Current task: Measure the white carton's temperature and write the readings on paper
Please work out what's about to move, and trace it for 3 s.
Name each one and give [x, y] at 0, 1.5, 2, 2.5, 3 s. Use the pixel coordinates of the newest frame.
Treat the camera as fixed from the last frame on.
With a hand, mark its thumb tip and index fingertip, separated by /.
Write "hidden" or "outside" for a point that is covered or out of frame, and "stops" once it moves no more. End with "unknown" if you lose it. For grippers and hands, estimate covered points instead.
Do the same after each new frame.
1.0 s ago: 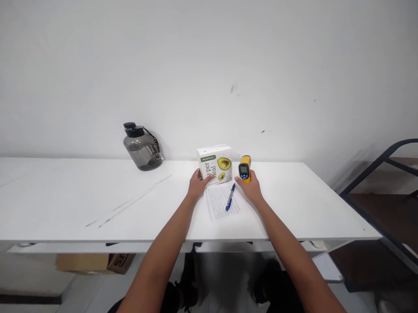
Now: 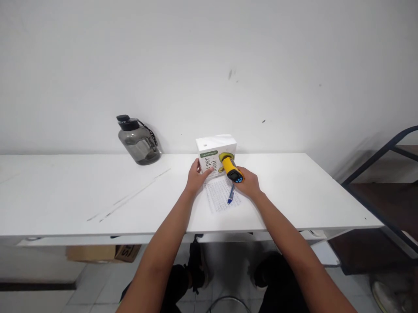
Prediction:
white avocado-print carton: [216, 156] [207, 155] stops
yellow infrared thermometer: [231, 170] [255, 160] [253, 160] [253, 160] [244, 164]
right hand: [232, 178]/[232, 169] [247, 164]/[251, 168] [246, 164]/[250, 168] [246, 165]/[252, 163] [242, 171]/[247, 165]

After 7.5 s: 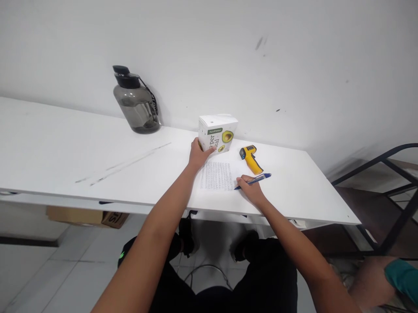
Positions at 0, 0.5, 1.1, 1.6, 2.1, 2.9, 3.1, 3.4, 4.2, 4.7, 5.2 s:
yellow infrared thermometer: [250, 158] [250, 158] [249, 154] [248, 145] [242, 148] [244, 148] [245, 148] [247, 149] [250, 146] [247, 148] [248, 151]
blue pen: [254, 181] [227, 178] [252, 170] stops
right hand: [237, 178]/[242, 188] [230, 171]/[222, 163] [245, 163]/[249, 160] [239, 156]/[242, 147] [231, 157]/[234, 151] [231, 160]/[233, 152] [232, 160]/[234, 152] [233, 159]/[234, 153] [236, 154]/[240, 148] [237, 160]/[244, 148] [242, 159]/[245, 153]

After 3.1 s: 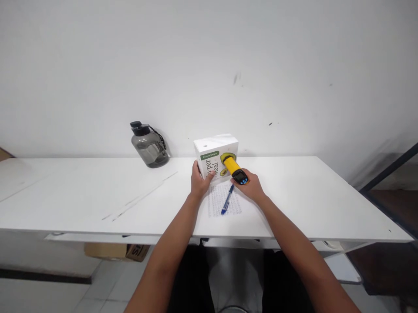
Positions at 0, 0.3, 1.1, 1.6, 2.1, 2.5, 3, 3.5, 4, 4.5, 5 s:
white avocado-print carton: [216, 156] [216, 157] [207, 156] stops
yellow infrared thermometer: [235, 170] [236, 170] [241, 166] [241, 167] [245, 169] stops
blue pen: [227, 200] [227, 200] [227, 200] [227, 200] [227, 200] [219, 204] [210, 198] [235, 172] [239, 165] [245, 203] [234, 202]
sheet of paper with writing: [232, 200] [232, 200] [232, 200] [232, 200] [232, 200] [232, 200] [232, 211] [233, 209] [233, 215] stops
left hand: [214, 171]/[202, 160] [214, 172]/[202, 160] [207, 166]/[195, 161] [208, 166]/[195, 161] [210, 167]/[196, 163] [214, 170]/[200, 163] [215, 173]/[194, 165] [215, 172]/[188, 159] [230, 187]/[223, 192] [236, 192]/[222, 192] [235, 189]/[222, 191]
right hand: [232, 180]/[233, 171] [233, 180]/[234, 173] [235, 173]/[241, 166] [240, 178]/[245, 165] [246, 176]/[248, 169] [223, 194]/[219, 192] [216, 195]/[223, 199] [241, 165]/[239, 173] [244, 167]/[243, 166] [241, 188]/[242, 189] [238, 190]/[244, 199]

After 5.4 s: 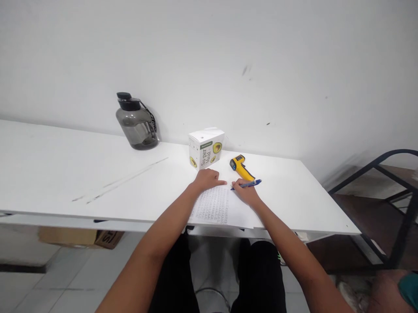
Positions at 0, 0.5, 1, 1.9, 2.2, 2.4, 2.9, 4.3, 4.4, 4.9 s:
yellow infrared thermometer: [240, 167] [240, 167] [240, 167] [240, 167] [240, 167] [240, 167] [240, 167] [237, 165] [238, 165] [251, 150]
blue pen: [248, 184] [247, 184] [247, 183] [247, 184] [248, 183] [248, 184] [248, 184] [228, 193] stops
right hand: [232, 182]/[236, 190] [232, 183]/[237, 190] [232, 183]/[237, 190] [233, 182]/[238, 190] [234, 182]/[240, 190] [234, 182]/[239, 189] [234, 182]/[239, 189] [235, 172]/[244, 165] [236, 172]/[243, 169] [244, 160]/[250, 151]

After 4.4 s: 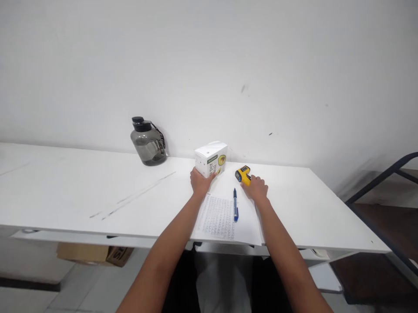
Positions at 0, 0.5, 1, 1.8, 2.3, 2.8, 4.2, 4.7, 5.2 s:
yellow infrared thermometer: [244, 176] [255, 161] [235, 174] [237, 174] [236, 175] [242, 174] [241, 175] [245, 181] [245, 181]
blue pen: [235, 205] [235, 205] [235, 205] [235, 205] [235, 205] [235, 205] [235, 205] [235, 205] [251, 207]
sheet of paper with writing: [229, 217] [229, 217] [229, 217] [229, 217] [229, 217] [229, 217] [229, 217] [229, 217] [233, 231]
left hand: [215, 173]/[199, 167] [214, 170]/[206, 166] [211, 170]/[201, 162] [215, 172]/[204, 162] [214, 172]/[204, 163] [212, 171]/[201, 167] [220, 179]/[202, 165] [220, 184]/[199, 169] [215, 194]/[201, 185]
right hand: [242, 183]/[250, 179] [249, 171]/[255, 162] [233, 185]/[234, 175] [237, 183]/[236, 173] [235, 183]/[236, 175] [235, 176]/[239, 172] [240, 184]/[243, 176] [232, 196]/[234, 188] [247, 199]/[240, 192]

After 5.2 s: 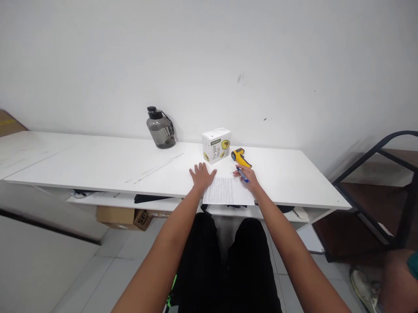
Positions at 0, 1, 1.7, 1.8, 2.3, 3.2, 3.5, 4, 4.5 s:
right hand: [240, 170]/[235, 166] [235, 170]/[235, 178] stops

